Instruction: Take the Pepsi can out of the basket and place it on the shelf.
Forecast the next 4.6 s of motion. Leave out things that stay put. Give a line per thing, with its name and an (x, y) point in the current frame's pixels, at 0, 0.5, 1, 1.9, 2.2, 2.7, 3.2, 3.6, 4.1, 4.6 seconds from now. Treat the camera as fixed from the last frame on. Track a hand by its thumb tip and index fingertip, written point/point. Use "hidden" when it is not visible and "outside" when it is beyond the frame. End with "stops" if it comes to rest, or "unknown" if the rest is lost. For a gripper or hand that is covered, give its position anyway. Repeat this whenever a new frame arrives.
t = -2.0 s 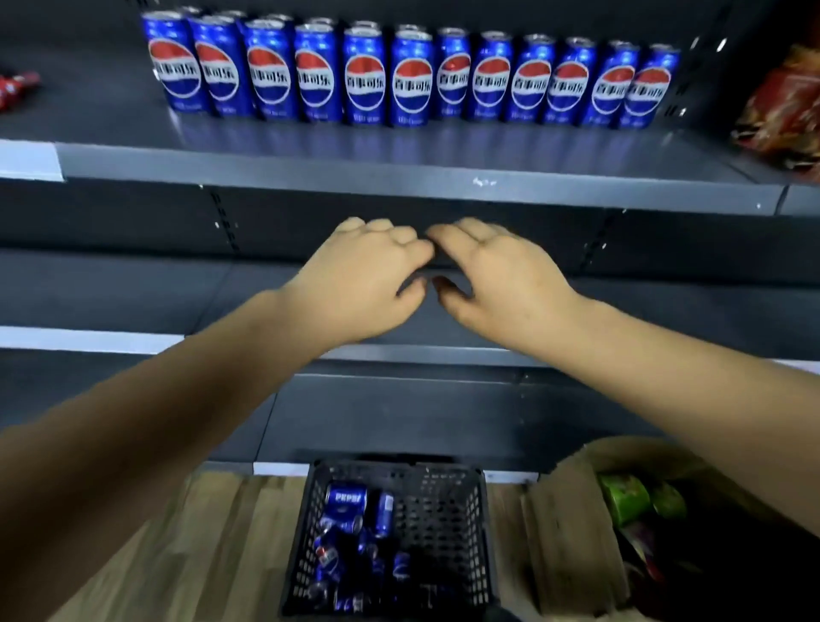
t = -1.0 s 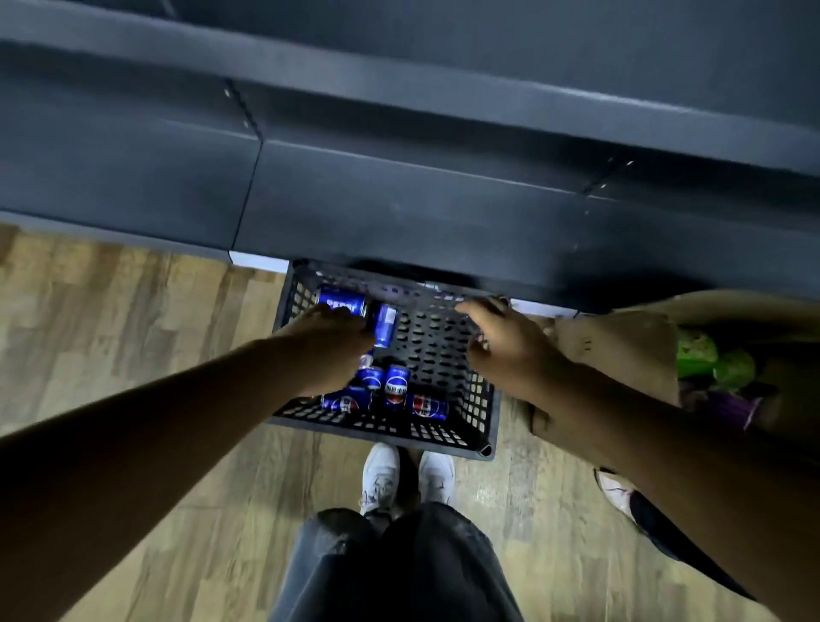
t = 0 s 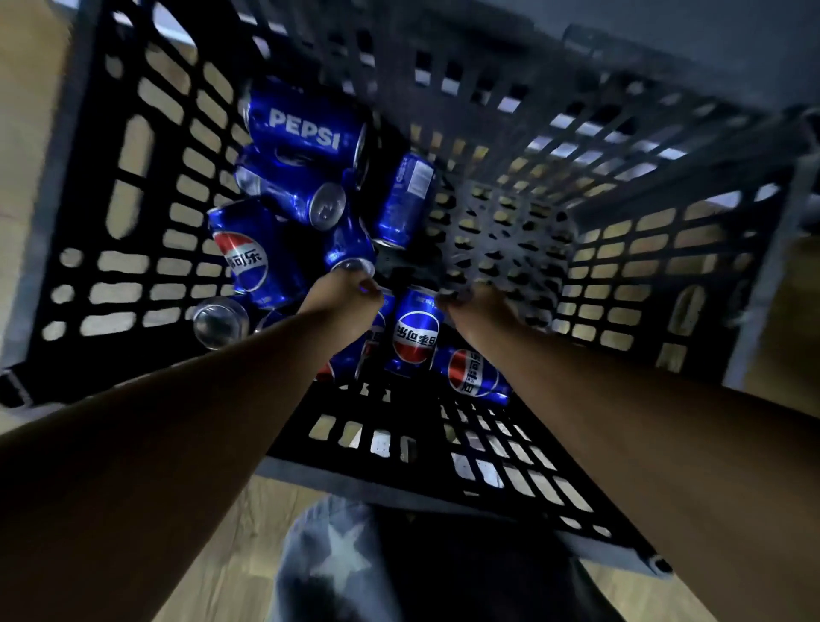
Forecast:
blue Pepsi can: (415, 331) (411, 340) (433, 335) hidden hidden hidden hidden hidden hidden hidden
left hand: (371, 290)/(372, 290) (367, 273)/(380, 275) (335, 282)/(342, 294) unknown
right hand: (434, 297)/(443, 308) (409, 300)/(441, 290) (424, 311)/(515, 281) unknown

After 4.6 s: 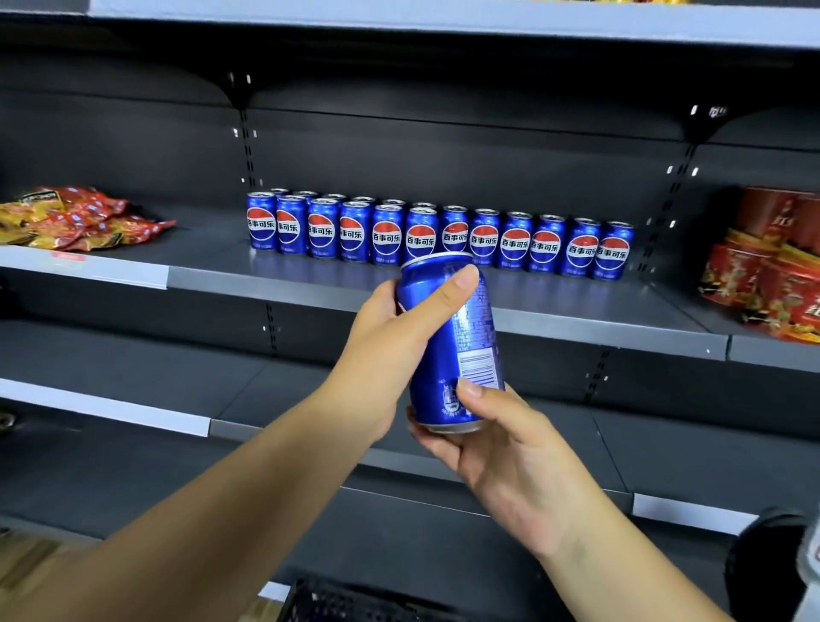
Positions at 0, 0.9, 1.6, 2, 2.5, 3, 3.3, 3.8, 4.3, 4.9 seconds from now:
blue Pepsi can: (451, 342) (458, 338) (465, 295) (449, 281) (441, 285) (443, 287) (462, 227) (456, 249) (458, 243) (452, 241)
left hand: (486, 277)/(461, 284) (472, 300)/(462, 313) (456, 254)/(482, 276) (477, 238)/(473, 260) (476, 234)/(456, 246) (432, 231)/(447, 258) (422, 233)/(415, 254) (413, 281)/(415, 282) (423, 269)/(425, 271) (421, 266)/(420, 270)
right hand: (463, 398)/(417, 354) (431, 475)/(423, 387) (464, 411)/(418, 349) (412, 402)/(435, 324) (389, 384)/(434, 312) (415, 345)/(433, 306) (427, 259)/(462, 242) (437, 279)/(465, 263) (444, 270)/(468, 264) (441, 269)/(473, 254)

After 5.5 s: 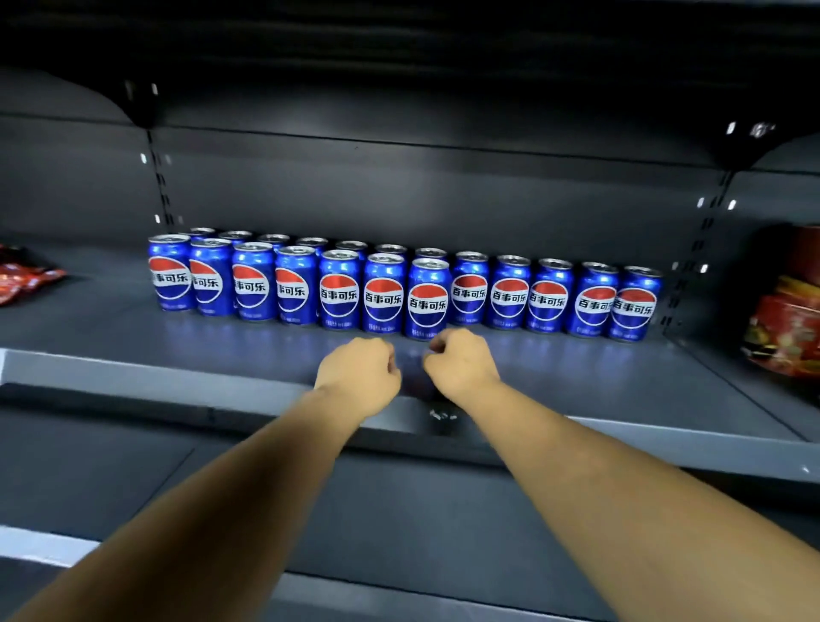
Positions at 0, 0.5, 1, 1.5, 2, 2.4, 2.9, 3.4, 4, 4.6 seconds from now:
left hand: (389, 358)/(385, 367) (346, 462)/(351, 470) outside outside outside outside outside outside outside outside
right hand: (429, 356)/(431, 357) (381, 477)/(372, 465) outside outside outside outside outside outside outside outside

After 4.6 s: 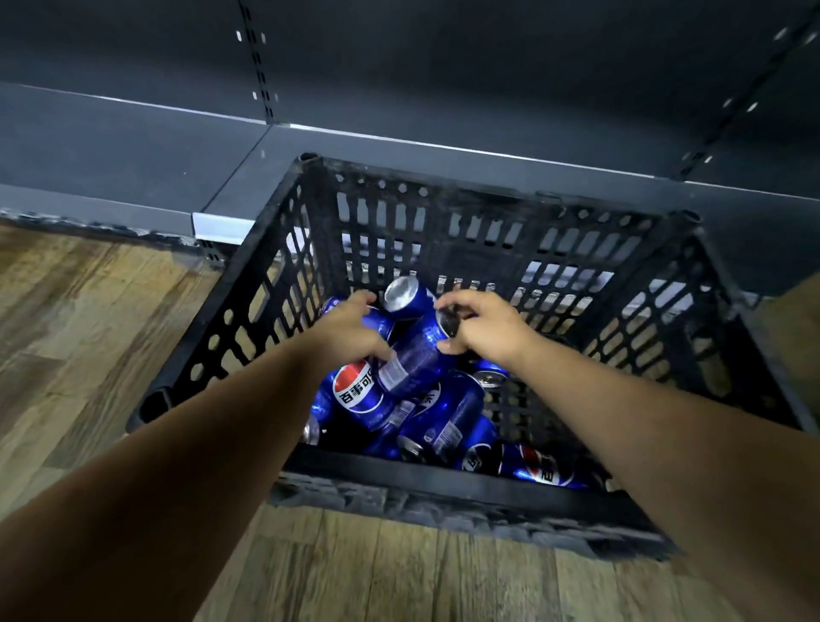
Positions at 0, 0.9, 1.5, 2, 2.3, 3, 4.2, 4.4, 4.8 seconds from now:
blue Pepsi can: (416, 353) (514, 77) hidden hidden hidden hidden hidden hidden hidden
left hand: (396, 355)/(377, 295) (614, 67)/(528, 65) unknown
right hand: (443, 342)/(429, 307) outside unknown

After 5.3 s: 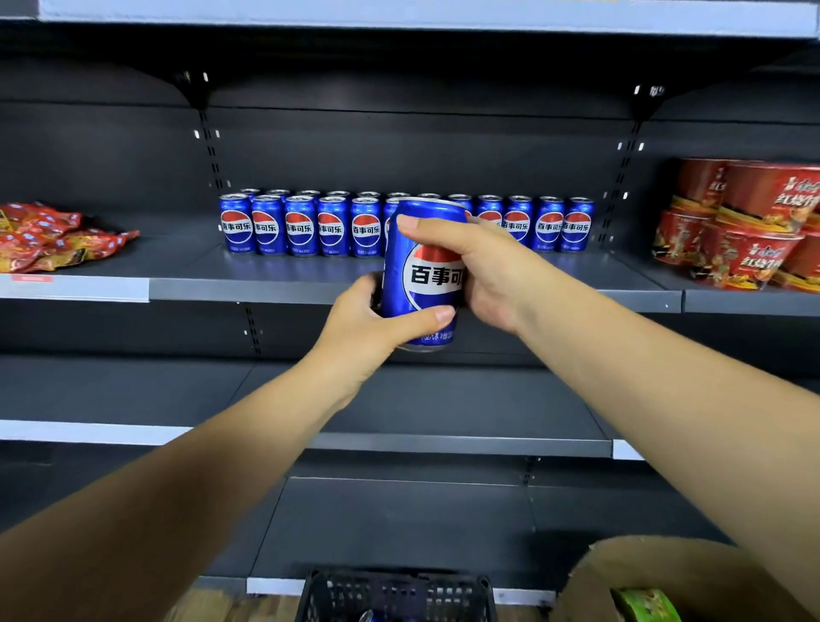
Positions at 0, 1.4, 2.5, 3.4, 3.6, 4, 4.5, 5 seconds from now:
blue Pepsi can: (424, 273) (459, 267) (493, 245) (463, 235) stops
left hand: (451, 316)/(423, 279) (444, 320)/(422, 277) (440, 259)/(442, 245) (437, 261)/(432, 246) (438, 261)/(432, 246) (441, 261)/(432, 246) (450, 249)/(451, 236) (403, 293)/(414, 268)
right hand: (385, 228)/(404, 229) (440, 292)/(451, 273) (483, 261)/(490, 245) (458, 254)/(461, 244) (460, 256)/(464, 247) (466, 259)/(473, 244) (455, 240)/(469, 226) (420, 263)/(420, 254)

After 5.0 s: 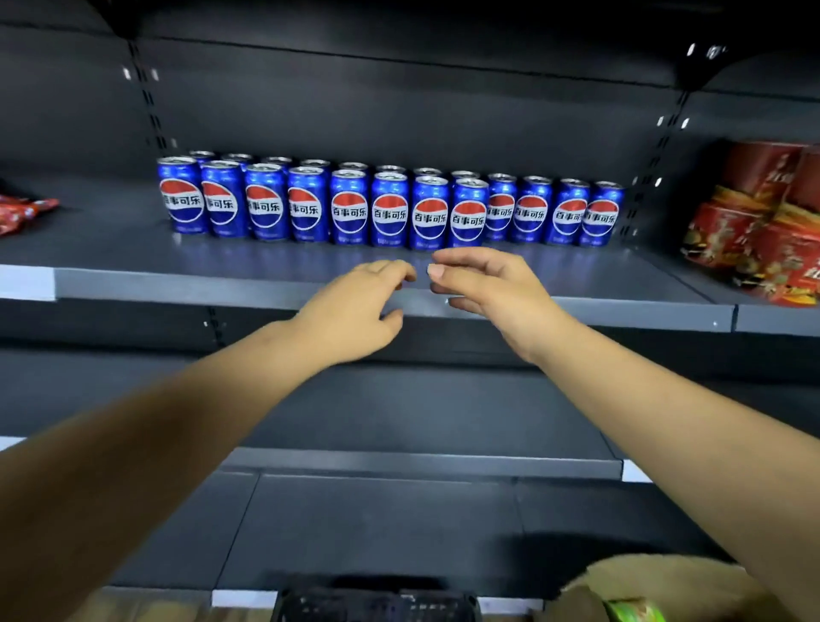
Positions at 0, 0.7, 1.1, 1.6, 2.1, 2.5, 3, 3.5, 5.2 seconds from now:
left hand: (399, 307)/(414, 271) (357, 480)/(372, 447) (380, 559)/(396, 512) (319, 595)/(335, 549) (253, 608)/(261, 581) outside outside outside outside
right hand: (427, 270)/(427, 256) (421, 456)/(413, 419) (439, 541)/(426, 498) (367, 576)/(359, 555) (336, 621)/outside outside outside outside outside

